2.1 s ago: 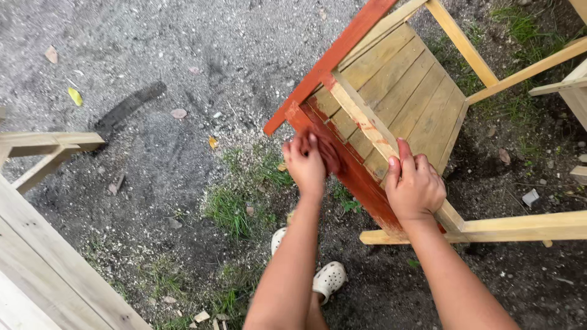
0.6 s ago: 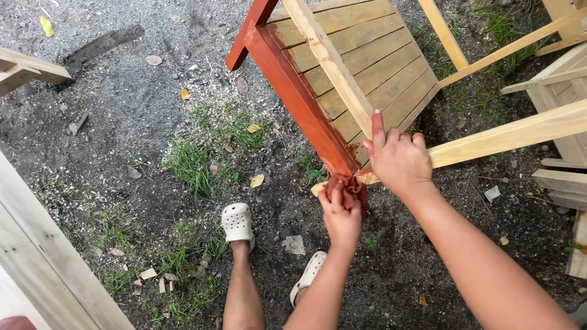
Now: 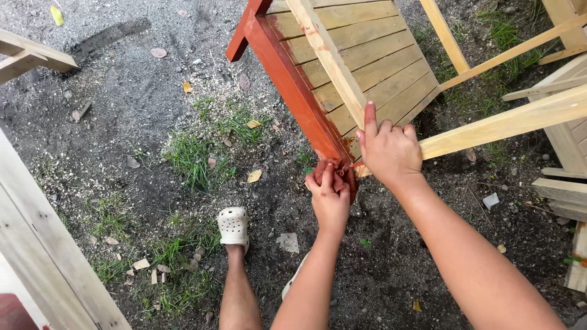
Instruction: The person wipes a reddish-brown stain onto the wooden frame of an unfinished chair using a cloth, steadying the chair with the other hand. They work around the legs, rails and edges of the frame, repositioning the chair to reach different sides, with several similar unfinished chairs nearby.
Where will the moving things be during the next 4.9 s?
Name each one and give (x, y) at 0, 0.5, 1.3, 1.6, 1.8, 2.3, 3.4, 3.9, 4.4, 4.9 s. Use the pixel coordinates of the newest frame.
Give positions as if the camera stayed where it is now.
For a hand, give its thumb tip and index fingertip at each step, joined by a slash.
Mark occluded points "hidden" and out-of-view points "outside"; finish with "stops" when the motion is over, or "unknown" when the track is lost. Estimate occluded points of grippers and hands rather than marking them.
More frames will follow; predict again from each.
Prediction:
reddish-brown stained cloth: (336, 177) (337, 178) (375, 153) (359, 105) (306, 1) (378, 146) (309, 30) (342, 43) outside (380, 101)
partly stained wooden chair frame: (367, 78) (364, 80) (411, 59) (425, 34) (435, 21) (431, 24) outside outside outside outside
left hand: (342, 182)/(331, 164) (337, 178)/(329, 162) (396, 159)/(368, 139) (368, 97)/(351, 80) outside (388, 143)/(371, 123) (305, 1)/outside (356, 51)/(357, 30) outside (391, 115)/(396, 101)
right hand: (360, 132)/(372, 102) (359, 130)/(371, 103) (457, 91)/(467, 108) (458, 85)/(467, 108) (461, 80)/(468, 98) (463, 88)/(471, 102) (467, 71)/(470, 85) (471, 68)/(475, 81) (471, 76)/(475, 87) (478, 75)/(482, 89)

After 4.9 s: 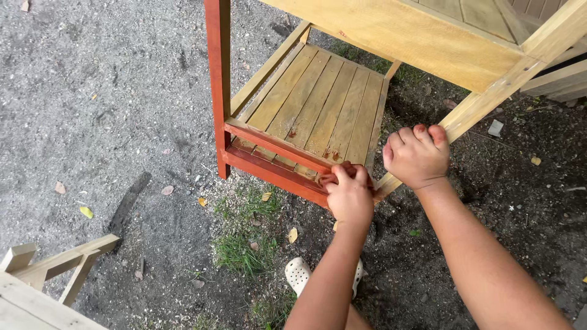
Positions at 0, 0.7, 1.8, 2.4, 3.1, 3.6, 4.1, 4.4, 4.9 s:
reddish-brown stained cloth: (344, 176) (283, 138) (354, 164) (358, 175) (374, 186) (385, 162) (362, 153) (369, 168) (428, 119)
partly stained wooden chair frame: (339, 87) (360, 72) (360, 48) (363, 51) (357, 50) (359, 52) (357, 54) (354, 52) (367, 46)
left hand: (357, 182)/(354, 169) (287, 141)/(286, 132) (375, 175)/(372, 167) (382, 190)/(380, 180) (396, 194)/(379, 182) (398, 161)/(391, 158) (360, 152)/(358, 139) (391, 169)/(386, 154) (422, 97)/(425, 88)
right hand: (391, 140)/(399, 147) (395, 138)/(406, 145) (419, 107)/(424, 115) (421, 109)/(427, 118) (418, 107)/(425, 117) (419, 111)/(424, 117) (418, 108)/(423, 118) (419, 108)/(418, 102) (504, 96)/(528, 69)

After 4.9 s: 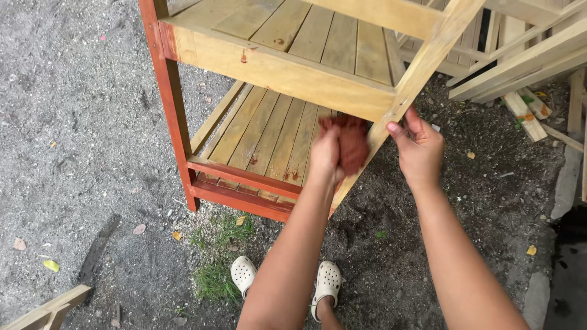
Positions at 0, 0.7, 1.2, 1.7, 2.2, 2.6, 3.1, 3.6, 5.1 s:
reddish-brown stained cloth: (348, 144) (357, 157) (358, 140) (333, 182) (342, 169) (331, 187) (331, 184) (300, 216) (276, 179)
left hand: (339, 128)/(342, 121) (358, 150)/(359, 141) (360, 142)/(358, 127) (336, 168)/(333, 165) (341, 165)/(339, 155) (336, 171)/(328, 171) (333, 176)/(329, 173) (302, 204)/(297, 201) (289, 186)/(290, 182)
right hand: (390, 125)/(402, 104) (390, 127)/(399, 108) (389, 125)/(399, 102) (388, 125)/(398, 105) (389, 126)/(398, 107) (388, 126)/(396, 107) (386, 125)/(393, 108) (383, 132)/(385, 122) (352, 176)/(345, 176)

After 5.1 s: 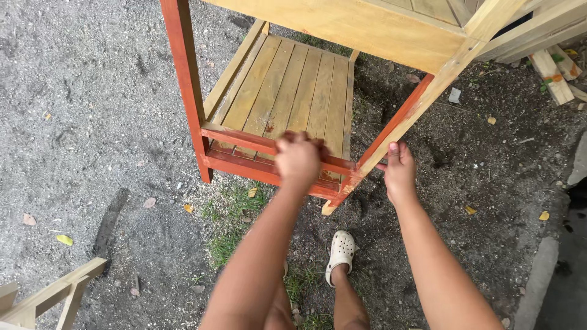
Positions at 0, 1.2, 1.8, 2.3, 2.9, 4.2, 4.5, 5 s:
reddish-brown stained cloth: (305, 146) (221, 118) (194, 183) (185, 195) (171, 193) (194, 130) (205, 118) (198, 127)
left hand: (320, 153)/(320, 148) (239, 114)/(232, 110) (182, 164)/(185, 152) (126, 216)/(164, 163) (148, 201)/(174, 172) (219, 129)/(210, 119) (230, 118)/(222, 110) (215, 131)/(206, 119)
right hand: (392, 140)/(383, 140) (395, 140)/(383, 137) (384, 148)/(388, 151) (313, 185)/(319, 180) (176, 208)/(185, 178) outside outside outside

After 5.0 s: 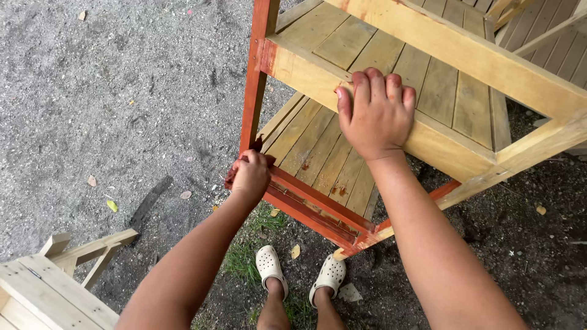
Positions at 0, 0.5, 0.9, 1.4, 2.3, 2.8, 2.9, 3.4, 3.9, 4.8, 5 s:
reddish-brown stained cloth: (246, 165) (242, 168) (240, 169) (269, 162) (262, 104) (255, 108) (259, 83) (258, 123) (248, 113) (257, 91) (236, 97)
left hand: (258, 172)/(253, 160) (265, 172)/(256, 162) (266, 168)/(256, 160) (259, 164)/(267, 151) (243, 101)/(250, 88) (234, 84)/(244, 90) (236, 62)/(249, 76) (245, 122)/(255, 112) (230, 107)/(247, 98) (286, 115)/(292, 95) (261, 107)/(270, 80)
right hand: (341, 89)/(358, 79) (342, 84)/(359, 74) (343, 85)/(360, 73) (340, 82)/(356, 71) (335, 78)/(353, 66) (336, 79)/(353, 64) (334, 78)/(351, 64) (334, 79)/(349, 67) (337, 79)/(354, 67) (341, 85)/(355, 76) (341, 87)/(356, 78)

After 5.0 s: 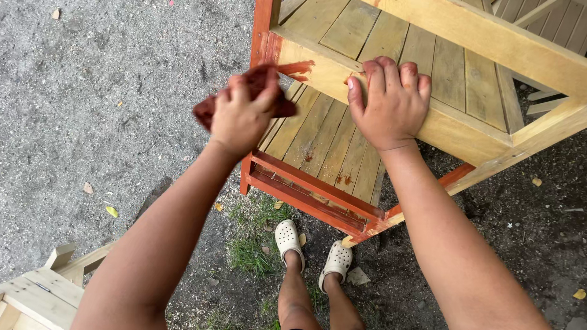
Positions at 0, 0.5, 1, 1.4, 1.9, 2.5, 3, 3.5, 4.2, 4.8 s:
reddish-brown stained cloth: (245, 97) (246, 150) (263, 110) (269, 154) (379, 211) (273, 155) (295, 172) (264, 164) (265, 163) (263, 178)
partly stained wooden chair frame: (378, 112) (374, 116) (376, 116) (374, 114) (373, 116) (376, 120) (373, 117) (368, 118) (362, 114) (355, 123)
left hand: (271, 106)/(279, 77) (262, 161)/(260, 150) (274, 128)/(277, 112) (271, 164)/(274, 152) (387, 228)/(383, 212) (272, 159)/(270, 151) (285, 168)/(280, 160) (268, 163)/(268, 154) (263, 159)/(259, 152) (255, 171)/(250, 170)
right hand: (356, 80)/(370, 70) (355, 82)/(369, 72) (357, 82)/(371, 72) (358, 85)/(371, 75) (358, 82)/(371, 75) (361, 89)/(371, 78) (361, 87)/(371, 77) (359, 87)/(367, 79) (358, 87)/(367, 79) (354, 96)/(366, 89)

